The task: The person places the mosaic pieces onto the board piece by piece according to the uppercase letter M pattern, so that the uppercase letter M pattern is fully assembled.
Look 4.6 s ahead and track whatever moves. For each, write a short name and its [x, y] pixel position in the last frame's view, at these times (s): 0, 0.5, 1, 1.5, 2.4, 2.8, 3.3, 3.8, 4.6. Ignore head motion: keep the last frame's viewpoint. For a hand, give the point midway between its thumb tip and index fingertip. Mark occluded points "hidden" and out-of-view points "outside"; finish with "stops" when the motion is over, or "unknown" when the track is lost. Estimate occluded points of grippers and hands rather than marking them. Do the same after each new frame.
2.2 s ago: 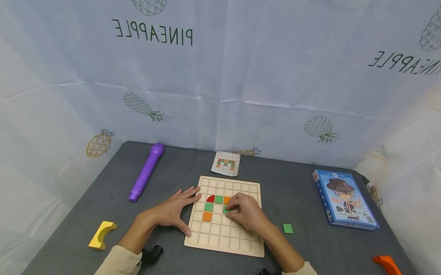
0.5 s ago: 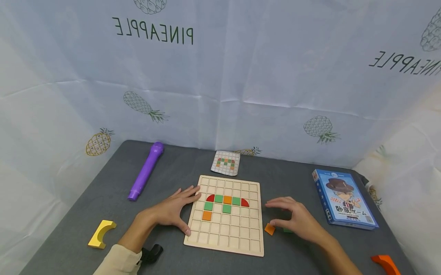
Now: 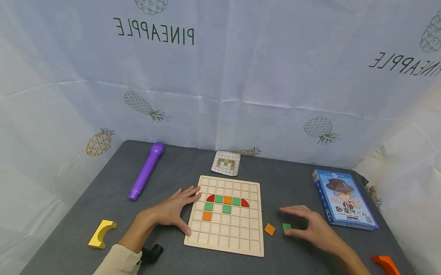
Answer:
green square mosaic tile: [287, 228] [287, 228] [287, 228] [287, 228] [286, 226] [281, 221] [269, 215] [255, 211] [247, 211]
right hand: [283, 223] [285, 230] [286, 235] [286, 235] [284, 230] [278, 225] [268, 219] [255, 216] [246, 217]

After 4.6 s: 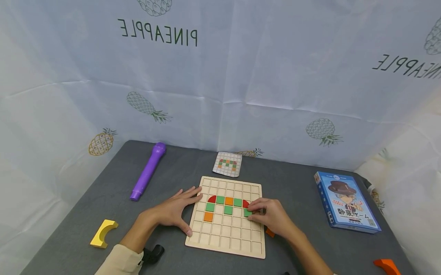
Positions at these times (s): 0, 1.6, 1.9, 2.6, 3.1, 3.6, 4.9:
right hand: [247, 218] [246, 220] [246, 220] [260, 217] [270, 230] [272, 235] [270, 230]

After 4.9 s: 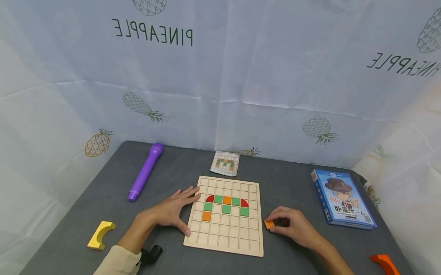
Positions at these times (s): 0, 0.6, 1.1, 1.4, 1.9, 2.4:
orange square mosaic tile: [269, 224] [258, 221] [250, 220] [246, 221] stops
right hand: [268, 228] [258, 224] [249, 225] [245, 226] stops

